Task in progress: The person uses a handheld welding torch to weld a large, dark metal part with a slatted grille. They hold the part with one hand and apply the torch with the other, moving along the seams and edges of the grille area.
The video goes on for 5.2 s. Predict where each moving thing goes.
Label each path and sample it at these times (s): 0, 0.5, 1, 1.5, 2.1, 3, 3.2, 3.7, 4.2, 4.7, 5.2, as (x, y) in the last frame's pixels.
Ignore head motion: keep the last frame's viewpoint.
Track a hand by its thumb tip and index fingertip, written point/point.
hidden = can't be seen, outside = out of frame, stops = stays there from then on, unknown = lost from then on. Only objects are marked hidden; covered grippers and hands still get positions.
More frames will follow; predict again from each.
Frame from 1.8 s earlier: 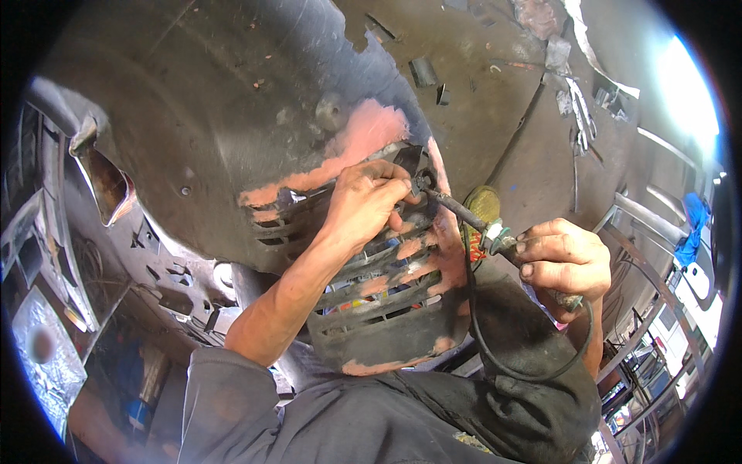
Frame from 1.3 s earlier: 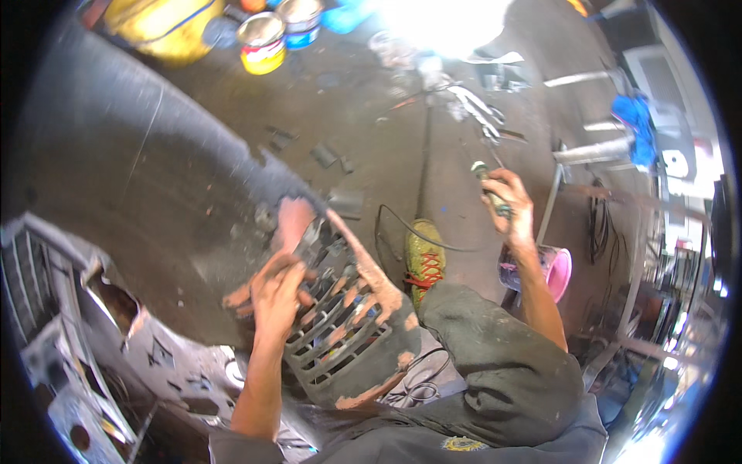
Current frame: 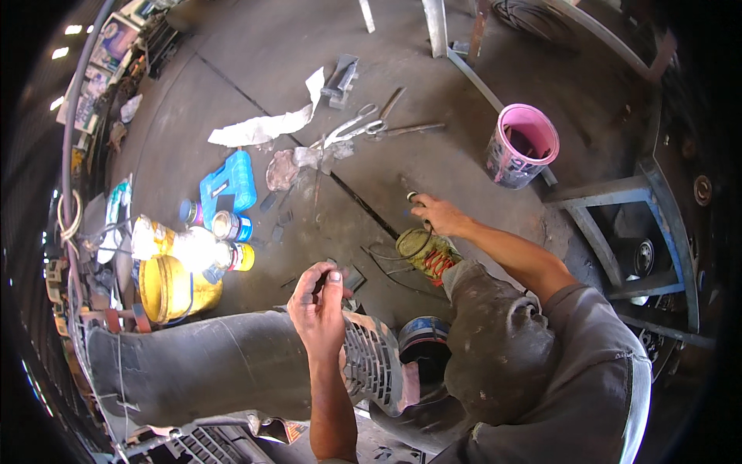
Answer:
soldering iron with green collar: (414, 197) (395, 139) (382, 136) (412, 125) (427, 105) (423, 106) (431, 114) (447, 143) (457, 136) (438, 151) (401, 170)
gray sandpaper sheet with yellow back: hidden hidden hidden hidden hidden hidden hidden (225, 201) (227, 199) (232, 191) (318, 137)
small dark plastic strip: (323, 278) (334, 273) (358, 244) (322, 372) outside (293, 458) hidden hidden hidden hidden hidden
left hand: (334, 274)/(334, 268) (346, 267)/(349, 261) (366, 241)/(368, 241) (304, 266)/(302, 259) outside (308, 438)/(301, 435) (262, 349)/(255, 344) (300, 209)/(285, 206) (262, 211)/(249, 213) (249, 208)/(237, 202) (338, 159)/(340, 156)
right hand: (425, 224)/(416, 212) (418, 151)/(410, 137) (415, 147)/(404, 136) (426, 135)/(417, 135) (432, 122)/(422, 120) (431, 126)/(422, 111) (438, 132)/(431, 119) (453, 162)/(448, 149) (460, 157)/(457, 143) (444, 166)/(440, 154) (410, 184)/(409, 167)

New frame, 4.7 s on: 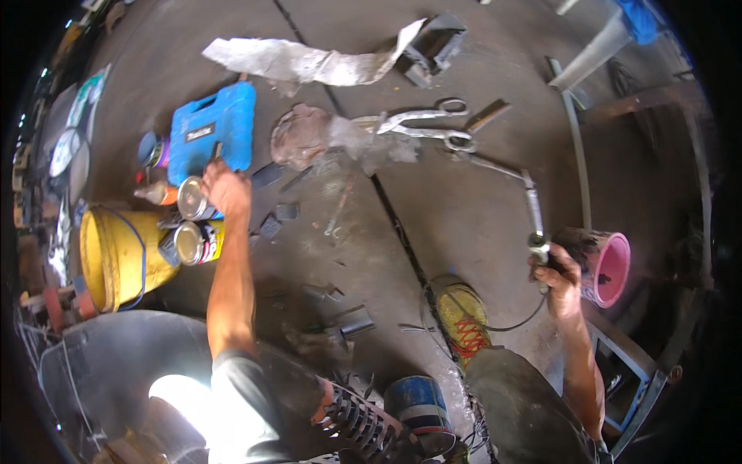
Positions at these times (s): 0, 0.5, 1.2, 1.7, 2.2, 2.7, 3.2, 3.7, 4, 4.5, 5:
soldering iron with green collar: (538, 245) (490, 250) (481, 256) (494, 267) (491, 267) (494, 270) (462, 282) (469, 284) (476, 284) (473, 276) (460, 279)
gray sandpaper sheet with yellow back: (217, 154) (439, 196) (452, 209) (374, 232) (361, 241) (366, 260) (417, 257) (434, 262) (420, 250) (419, 240) (418, 228)
left hand: (236, 176)/(220, 162) (414, 192)/(414, 182) (409, 193)/(415, 169) (376, 258)/(379, 220) (380, 259)/(380, 235) (372, 237)/(370, 225) (416, 226)/(427, 221) (413, 261)/(402, 218) (403, 249)/(397, 210) (386, 228)/(388, 202) (372, 221)/(405, 207)
right hand: (538, 273)/(536, 246) (494, 277)/(502, 253) (493, 267)/(478, 266) (499, 283)/(494, 272) (497, 281)/(492, 272) (496, 289)/(494, 276) (470, 299)/(477, 282) (475, 299)/(483, 284) (483, 299)/(491, 286) (487, 292)/(487, 283) (472, 290)/(467, 286)

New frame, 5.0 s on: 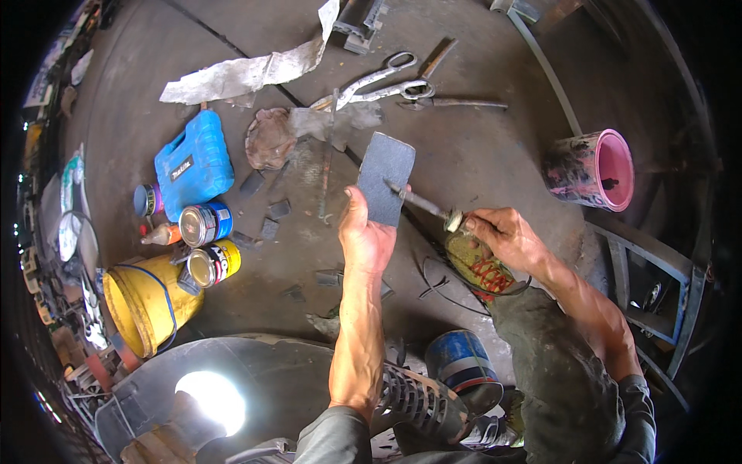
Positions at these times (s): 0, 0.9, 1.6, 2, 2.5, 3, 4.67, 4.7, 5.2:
soldering iron with green collar: (453, 220) (452, 193) (457, 203) (456, 204) (469, 221) (507, 202) (416, 372) (415, 372) (407, 368)
gray sandpaper sheet with yellow back: (385, 179) (383, 177) (391, 173) (383, 175) (378, 168) (374, 227) stops
left hand: (344, 188)/(376, 166) (351, 185)/(378, 165) (355, 169)/(380, 144) (344, 169)/(372, 145) (350, 159)/(365, 150) (340, 264)/(310, 250) (384, 357)/(387, 350) stops
right hand: (468, 227)/(464, 226) (461, 203)/(466, 196) (471, 207)/(468, 212) (470, 210)/(466, 205) (480, 217)/(478, 221) (529, 206)/(496, 206) (451, 376)/(424, 374) (447, 377)/(422, 374) (436, 370)/(412, 368)

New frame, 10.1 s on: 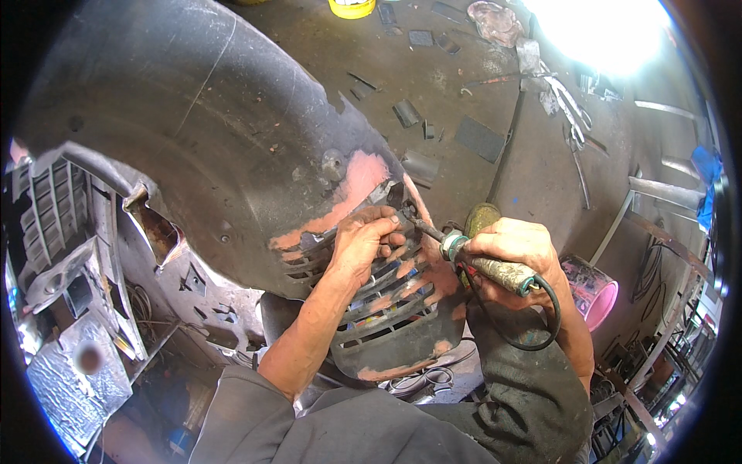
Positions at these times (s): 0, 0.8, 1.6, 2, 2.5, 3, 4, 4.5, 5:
soldering iron with green collar: (453, 245) (455, 246) (456, 243) (454, 240) (446, 224) (437, 217) (439, 218) (441, 218) (452, 210)
right hand: (484, 278)/(470, 247) (484, 278)/(471, 247) (488, 279)/(472, 244) (490, 275)/(471, 241) (486, 246)/(464, 218) (470, 230)/(454, 206) (474, 233)/(456, 207) (485, 235)/(459, 205) (495, 224)/(471, 200)

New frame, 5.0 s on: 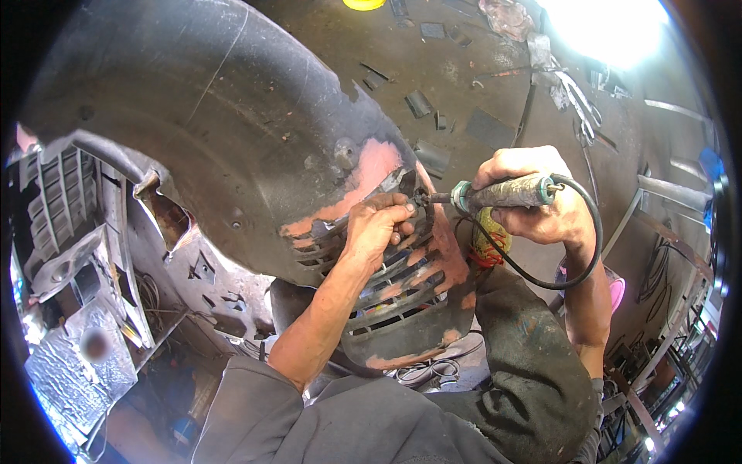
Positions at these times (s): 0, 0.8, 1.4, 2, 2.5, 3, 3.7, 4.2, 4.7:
right hand: (504, 212)/(481, 188) (493, 225)/(471, 197) (495, 216)/(474, 192) (491, 216)/(470, 192) (487, 219)/(469, 195) (490, 225)/(470, 198) (489, 226)/(469, 199) (492, 226)/(470, 198) (495, 228)/(471, 201)

